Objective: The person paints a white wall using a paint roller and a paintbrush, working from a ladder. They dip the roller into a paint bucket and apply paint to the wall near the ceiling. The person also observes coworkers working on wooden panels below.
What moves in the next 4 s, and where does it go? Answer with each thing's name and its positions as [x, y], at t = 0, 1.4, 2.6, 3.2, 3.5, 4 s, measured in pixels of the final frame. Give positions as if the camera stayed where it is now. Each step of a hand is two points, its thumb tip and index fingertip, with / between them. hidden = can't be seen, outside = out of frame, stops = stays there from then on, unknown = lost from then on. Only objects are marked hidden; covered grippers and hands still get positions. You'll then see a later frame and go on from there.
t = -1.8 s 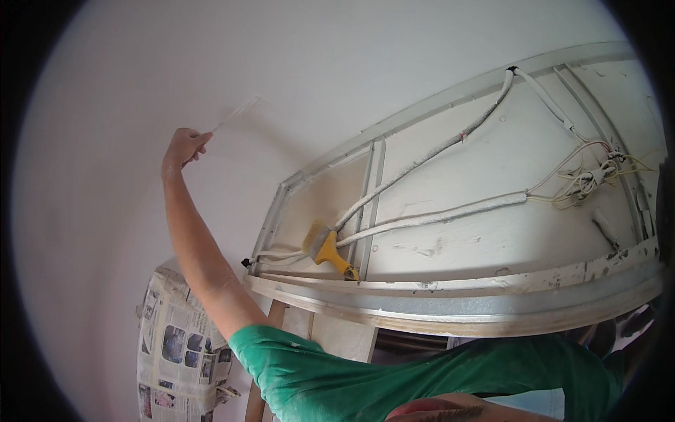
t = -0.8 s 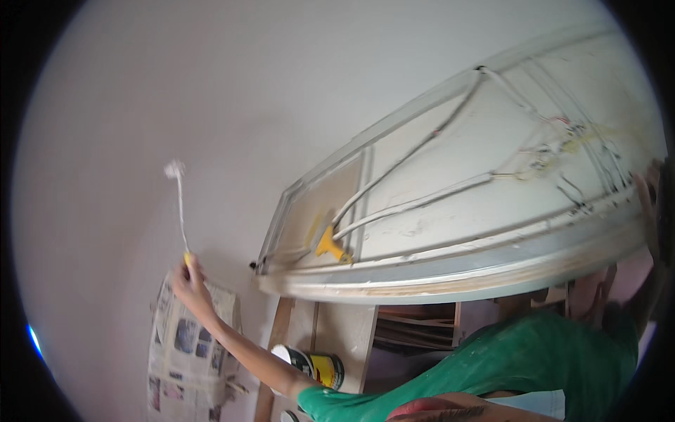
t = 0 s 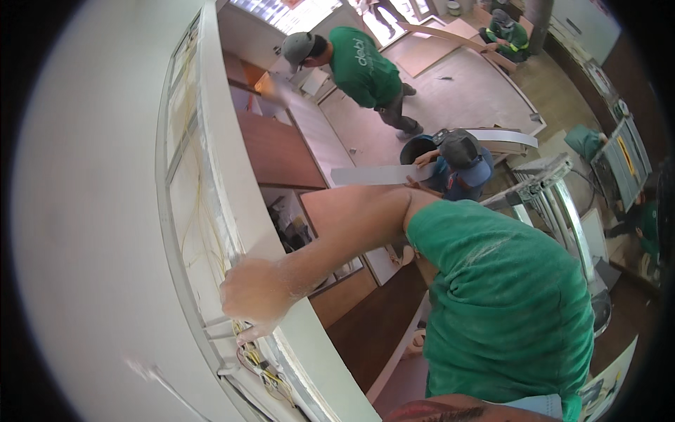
small paint roller with yellow handle: [179, 398] [290, 54] [282, 44] [273, 57] [280, 56] [268, 85]
left hand: outside [292, 103]/[292, 109] [284, 97]/[269, 94] [268, 98]/[251, 104] [265, 97]/[246, 108] [276, 101]/[263, 106]
right hand: [249, 337]/[248, 306] [519, 137]/[537, 148] [519, 165]/[536, 168] [521, 166]/[538, 168] [525, 164]/[542, 168] [535, 166]/[544, 165]

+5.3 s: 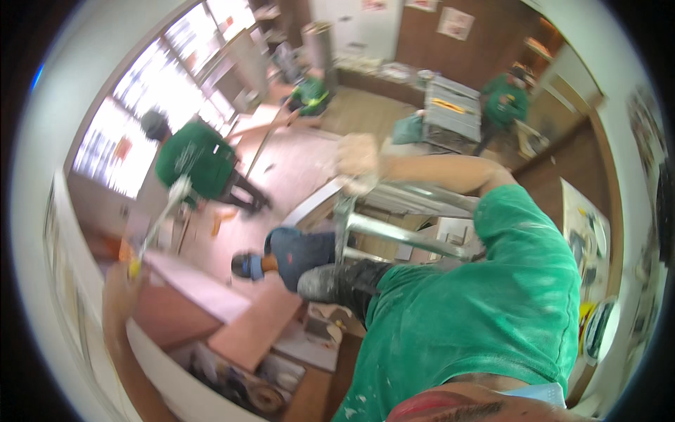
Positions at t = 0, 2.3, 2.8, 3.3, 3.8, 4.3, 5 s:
small paint roller with yellow handle: [154, 229] [156, 246] stops
left hand: [144, 275]/[135, 277] [148, 285]/[137, 285] stops
right hand: [338, 179]/[350, 174] [326, 188]/[343, 178] stops

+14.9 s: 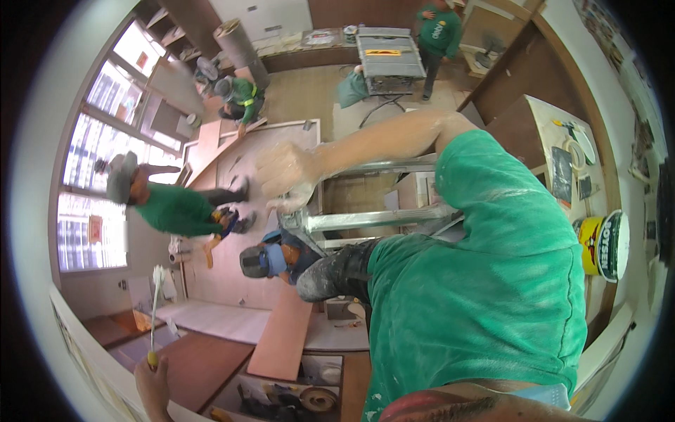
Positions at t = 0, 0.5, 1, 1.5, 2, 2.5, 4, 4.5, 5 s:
left hand: [163, 359]/[155, 370] [165, 355]/[158, 369] [165, 357]/[157, 366] [165, 355]/[158, 362] [169, 359]/[162, 366] [164, 355]/[156, 356] [166, 356]/[158, 360] stops
right hand: [270, 205]/[283, 189] [276, 195]/[283, 182] [277, 195]/[286, 180] [277, 194]/[284, 184] [270, 202]/[284, 186] [268, 207]/[286, 188] [270, 205]/[287, 189] [271, 204]/[287, 187] [274, 202]/[289, 185]

